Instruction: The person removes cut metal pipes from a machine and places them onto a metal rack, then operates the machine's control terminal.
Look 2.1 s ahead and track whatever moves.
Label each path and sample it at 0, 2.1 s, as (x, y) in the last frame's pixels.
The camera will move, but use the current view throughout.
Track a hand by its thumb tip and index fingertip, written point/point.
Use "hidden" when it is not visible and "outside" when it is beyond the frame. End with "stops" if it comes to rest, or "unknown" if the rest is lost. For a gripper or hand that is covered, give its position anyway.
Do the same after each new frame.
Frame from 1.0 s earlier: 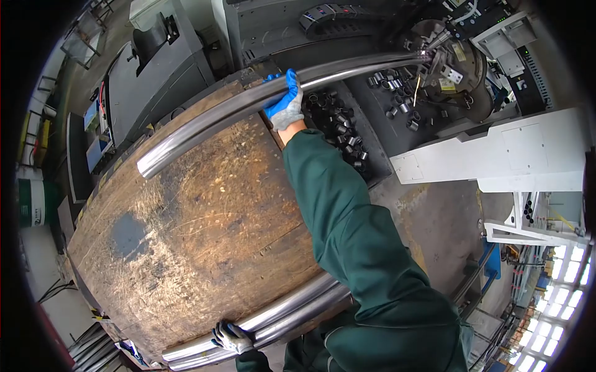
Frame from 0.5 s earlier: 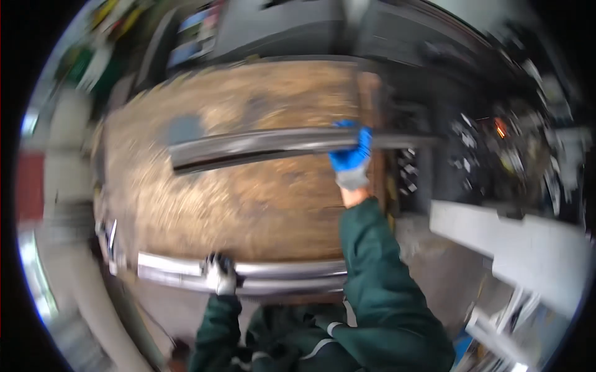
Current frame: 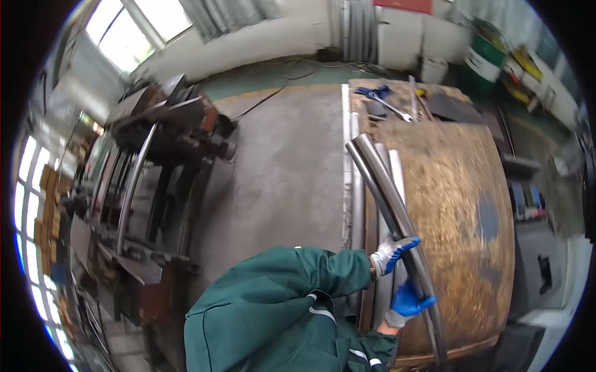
shiny cut steel pipe: (406, 242) (154, 184)
left hand: (410, 242)/(411, 237) (162, 231)/(167, 232)
right hand: (437, 299)/(429, 277) (180, 167)/(177, 168)

